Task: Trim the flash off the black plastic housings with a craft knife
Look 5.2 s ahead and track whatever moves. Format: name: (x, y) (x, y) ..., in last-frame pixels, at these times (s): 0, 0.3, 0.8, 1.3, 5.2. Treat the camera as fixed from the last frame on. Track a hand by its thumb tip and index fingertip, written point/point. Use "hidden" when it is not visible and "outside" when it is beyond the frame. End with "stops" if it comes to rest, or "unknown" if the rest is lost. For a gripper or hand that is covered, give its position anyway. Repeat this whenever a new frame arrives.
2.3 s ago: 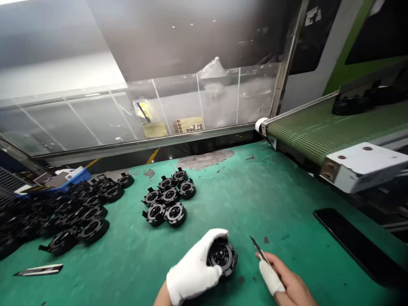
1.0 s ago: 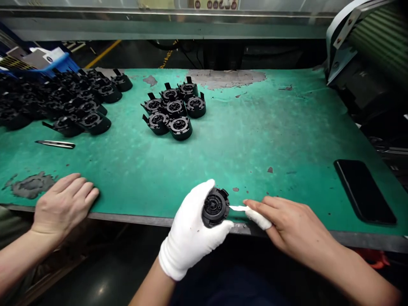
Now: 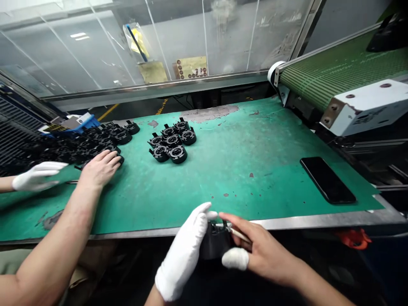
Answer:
craft knife: (237, 233) (238, 240) (230, 235) (228, 232) (231, 235)
round black plastic housing: (215, 241) (212, 245) (213, 246) (218, 254) hidden
left hand: (199, 216)/(207, 205) (210, 242)/(205, 224) (214, 242)/(211, 225) (220, 253)/(217, 236) unknown
right hand: (229, 262)/(219, 219) (231, 246)/(219, 234) (237, 238)/(226, 245) (233, 231)/(228, 247) (232, 230)/(231, 253)

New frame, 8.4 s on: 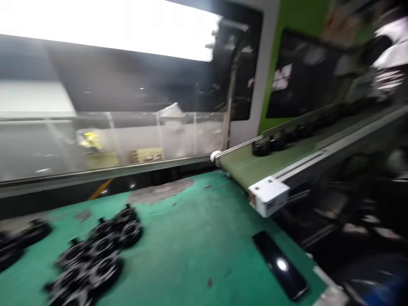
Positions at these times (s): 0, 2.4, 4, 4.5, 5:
craft knife: hidden outside hidden outside (229, 298)
round black plastic housing: (262, 146) outside outside outside outside

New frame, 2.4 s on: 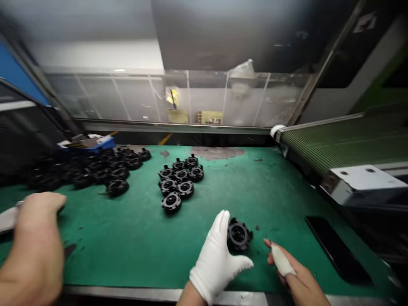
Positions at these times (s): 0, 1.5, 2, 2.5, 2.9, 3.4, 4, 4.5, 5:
craft knife: (272, 247) hidden (253, 273) (269, 237) (268, 252) (254, 249) (235, 243) (244, 272) (224, 303)
round black plastic housing: (171, 203) (171, 203) (171, 203) (171, 203) (171, 203) (171, 203) (176, 219) (197, 290) (202, 294)
round black plastic housing: (238, 235) (230, 276) (233, 272) (233, 280) (221, 271) (219, 263) (220, 248) (220, 254) (220, 254)
left hand: (244, 263)/(226, 216) (216, 284)/(220, 250) (242, 290)/(222, 247) outside/(223, 251) (225, 298)/(216, 241) (184, 223)/(162, 205) (185, 221)/(169, 203) outside/(184, 262) outside/(194, 265)

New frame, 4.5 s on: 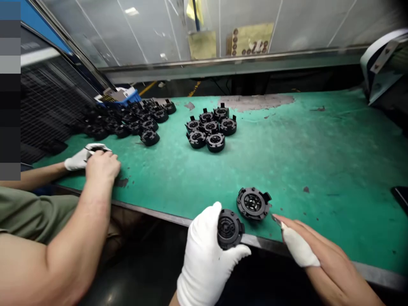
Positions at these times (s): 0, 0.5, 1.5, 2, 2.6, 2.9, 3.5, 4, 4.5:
craft knife: (282, 224) (254, 242) (257, 243) (259, 244) (259, 233) (258, 241) (275, 249) (300, 240) (294, 233)
round black plastic housing: (228, 229) (232, 233) (237, 238) (237, 238) (238, 236) (239, 237) (204, 202) (202, 151) (202, 151)
round black plastic housing: (253, 204) (253, 204) (253, 204) (253, 204) (253, 204) (253, 204) (253, 204) (253, 204) (259, 214)
left hand: (240, 242)/(214, 204) (246, 250)/(223, 208) (253, 250)/(227, 215) (253, 249)/(228, 216) (255, 245)/(228, 217) (252, 243)/(228, 217) (216, 204)/(193, 185) (225, 183)/(210, 166) (267, 230)/(254, 192)
right hand: (287, 245)/(272, 221) (279, 265)/(258, 241) (286, 266)/(261, 240) (288, 267)/(263, 237) (282, 251)/(263, 230) (281, 258)/(261, 238) (304, 272)/(278, 247) (321, 267)/(298, 240) (317, 250)/(292, 232)

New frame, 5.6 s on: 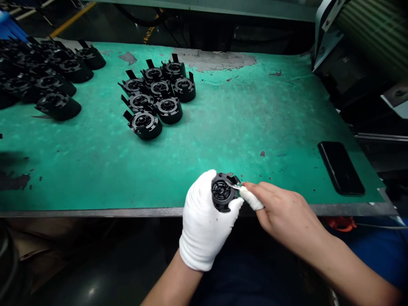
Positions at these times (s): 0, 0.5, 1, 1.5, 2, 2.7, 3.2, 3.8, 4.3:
craft knife: (240, 188) (252, 193) (260, 176) (239, 177) (248, 139) (231, 181) (221, 185) stops
round black plastic housing: (224, 191) (224, 194) (225, 196) (210, 186) (209, 185) (198, 188) stops
left hand: (235, 198)/(214, 173) (236, 203)/(218, 173) (229, 210)/(221, 170) (230, 205)/(196, 164) (220, 192)/(200, 166) (221, 207)/(186, 166) (219, 196)/(191, 165) (221, 195)/(193, 161) (220, 195)/(195, 162)
right hand: (258, 199)/(242, 186) (268, 204)/(251, 195) (274, 180)/(259, 176) (255, 184)/(240, 179) (266, 148)/(255, 144) (247, 188)/(230, 177) (242, 193)/(222, 182) (243, 193)/(223, 181) (246, 198)/(225, 181)

